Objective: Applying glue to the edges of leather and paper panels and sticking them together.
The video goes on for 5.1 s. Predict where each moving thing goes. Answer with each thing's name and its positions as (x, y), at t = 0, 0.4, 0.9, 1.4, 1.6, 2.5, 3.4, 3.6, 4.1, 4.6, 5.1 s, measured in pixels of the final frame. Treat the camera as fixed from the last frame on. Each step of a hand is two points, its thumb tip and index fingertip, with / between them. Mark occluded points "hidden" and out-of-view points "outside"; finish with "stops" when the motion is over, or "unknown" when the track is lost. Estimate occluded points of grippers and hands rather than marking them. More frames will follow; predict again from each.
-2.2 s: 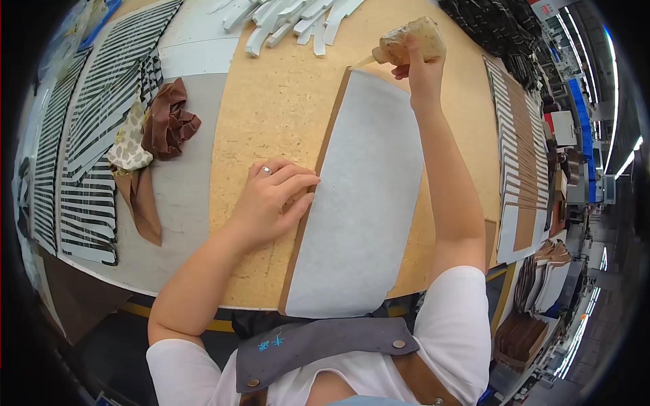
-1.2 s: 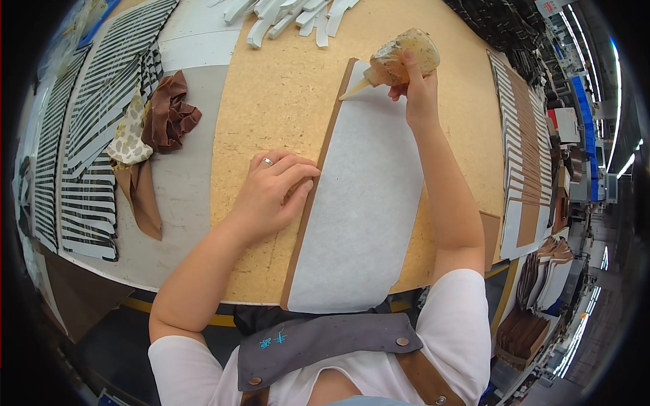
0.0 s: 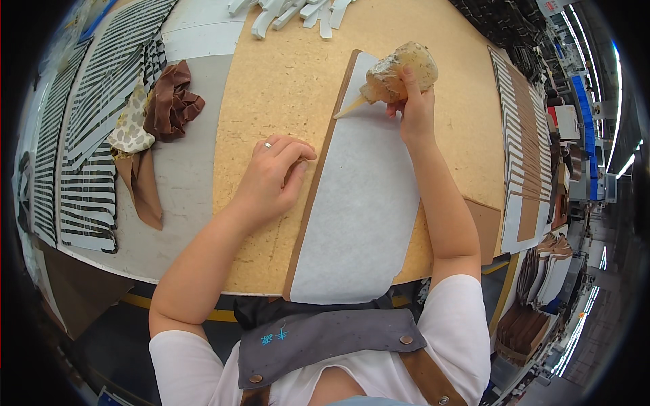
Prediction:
glue squeeze bottle: (400, 74) (394, 95) (385, 125) (372, 163) (368, 182) (347, 248) (427, 37) (425, 33) (419, 37) (417, 44) (415, 58)
right hand: (409, 64)/(399, 70) (403, 85)/(395, 88) (389, 117)/(385, 114) (377, 157)/(371, 150) (374, 178)/(369, 168) (344, 264)/(350, 224) (429, 28)/(425, 35) (425, 24)/(423, 31) (421, 28)/(420, 34) (420, 34)/(418, 40) (421, 49)/(416, 55)

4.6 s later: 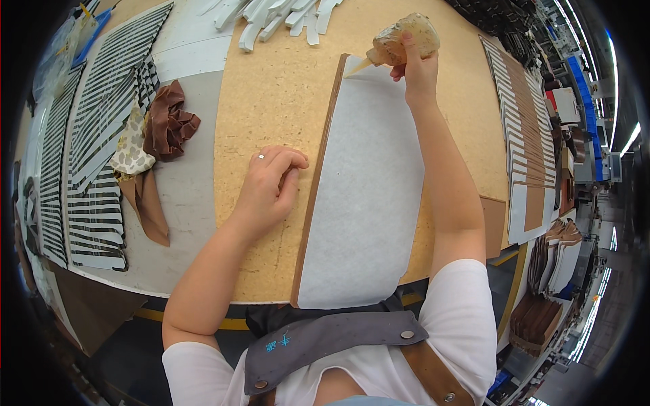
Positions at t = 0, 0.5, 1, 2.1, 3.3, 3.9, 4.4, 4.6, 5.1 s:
glue squeeze bottle: (405, 42) (404, 56) (406, 55) (390, 124) (369, 247) (394, 210) (374, 239) (453, 205) (531, 227)
left hand: (292, 171)/(300, 168) (291, 169)/(300, 167) (292, 169)/(301, 166) (294, 164)/(304, 161) (296, 158)/(303, 154) (298, 158)/(303, 155) (298, 157)/(305, 153) (291, 154)/(298, 149) (273, 145)/(276, 137)
right hand: (406, 31)/(406, 37) (408, 47)/(405, 53) (409, 44)/(406, 50) (396, 116)/(391, 114) (358, 276)/(371, 232) (400, 224)/(390, 201) (383, 256)/(375, 225) (491, 204)/(444, 175) (546, 229)/(523, 204)

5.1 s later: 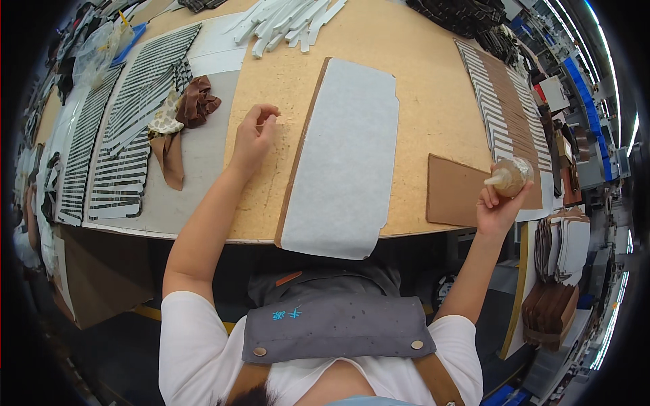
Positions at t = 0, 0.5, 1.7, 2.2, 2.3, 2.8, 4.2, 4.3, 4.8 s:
glue squeeze bottle: (510, 177) (508, 191) hidden (506, 202) stops
brown rectangular leather piece: (456, 192) (456, 192) (465, 188) (518, 147) (501, 146) (419, 142) (346, 152) (343, 151) (340, 150)
left hand: (274, 119)/(277, 114) (321, 176)/(327, 165) (430, 205)/(434, 193) (448, 168)/(443, 166) (433, 154)/(438, 168) (355, 137)/(360, 139) (344, 214)/(332, 188) stops
right hand: (531, 182)/(502, 163) (502, 183)/(519, 167) (493, 168)/(492, 165) (551, 133)/(542, 119) (537, 129)/(524, 116) (464, 144)/(457, 128) (355, 109)/(352, 106) (352, 109)/(349, 105) (349, 108)/(345, 95)

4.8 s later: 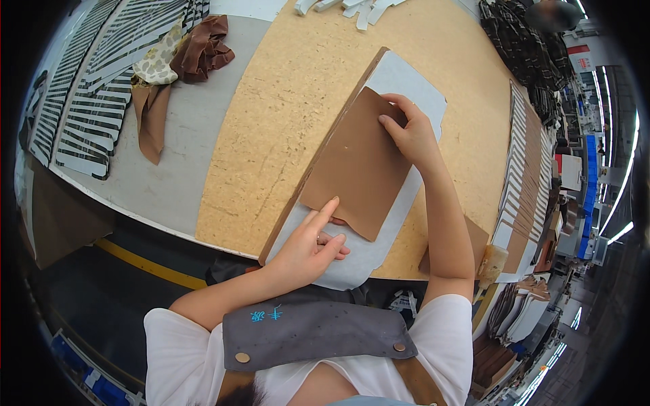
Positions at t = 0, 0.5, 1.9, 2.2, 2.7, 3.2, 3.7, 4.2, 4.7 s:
brown rectangular leather piece: (357, 164) (360, 164) (358, 164) (358, 166) (350, 168) (351, 171) (356, 153) stops
left hand: (340, 239)/(336, 201) (344, 239)/(336, 202) (339, 237)/(335, 201) (339, 237)/(335, 201) (346, 259)/(355, 241) (350, 245)/(356, 216) (354, 245)/(357, 218) (355, 244)/(358, 217) (356, 240)/(356, 214)
right hand: (384, 117)/(384, 99) (384, 115)/(379, 95) (369, 156)/(363, 142) (362, 163)/(353, 151) (366, 162)/(355, 151) (367, 161)/(356, 151) (345, 178)/(336, 167) stops

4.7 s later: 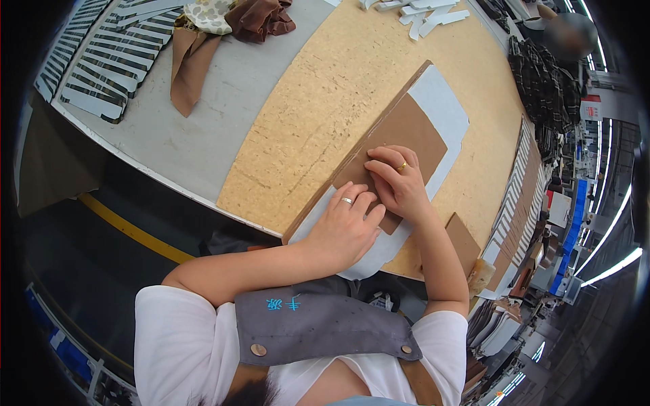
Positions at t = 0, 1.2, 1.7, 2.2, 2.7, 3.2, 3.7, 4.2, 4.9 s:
glue squeeze bottle: (479, 277) (479, 277) (479, 277) (482, 275) (532, 212) (498, 111) (491, 103) (489, 108) (473, 120)
brown rectangular leather piece: (392, 148) (391, 165) (402, 161) stops
left hand: (375, 234)/(382, 208) (369, 232)/(377, 210) (349, 195)/(359, 174) (351, 144)/(367, 134) (342, 148)/(360, 142) (342, 171)/(362, 167) (342, 172)/(363, 167) (341, 174)/(363, 168) (345, 159)/(360, 157)
right hand: (377, 176)/(370, 165) (406, 121)/(404, 106) (505, 225)/(513, 224) (474, 268)/(483, 271) (539, 217)/(524, 196) (486, 106)/(476, 104) (481, 99)/(476, 99) (480, 104)/(477, 103) (470, 116)/(462, 114)

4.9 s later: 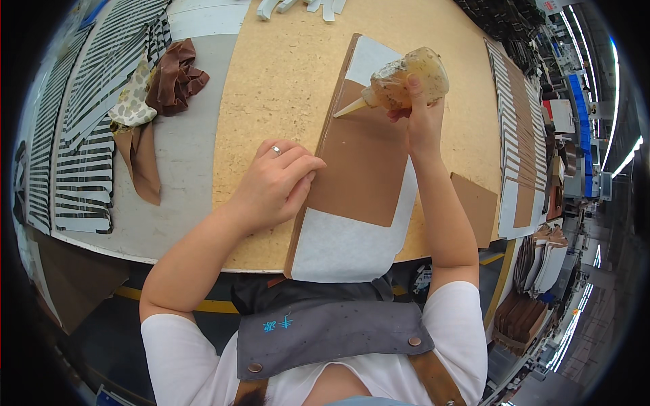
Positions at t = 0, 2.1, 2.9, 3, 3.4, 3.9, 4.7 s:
glue squeeze bottle: (408, 81) (401, 161) (447, 199) stops
white paper-backed leather panel: (362, 160) (362, 160) (363, 155) (353, 151) (395, 122) (529, 206) (513, 216)
brown rectangular leather piece: (364, 153) (364, 153) (358, 147) (349, 143) (395, 115) (532, 203) (514, 214)
left hand: (308, 176)/(320, 169) (285, 141)/(291, 132) (315, 267)/(319, 264) (312, 258)/(321, 260) (273, 245)/(284, 253) (509, 221)/(493, 230) (495, 210)/(486, 220)
right hand: (416, 72)/(409, 72) (428, 144)/(394, 135) (401, 69)/(411, 62) (395, 65)/(404, 59) (470, 66)/(469, 58) (558, 209)/(561, 208) (536, 224)/(537, 224)

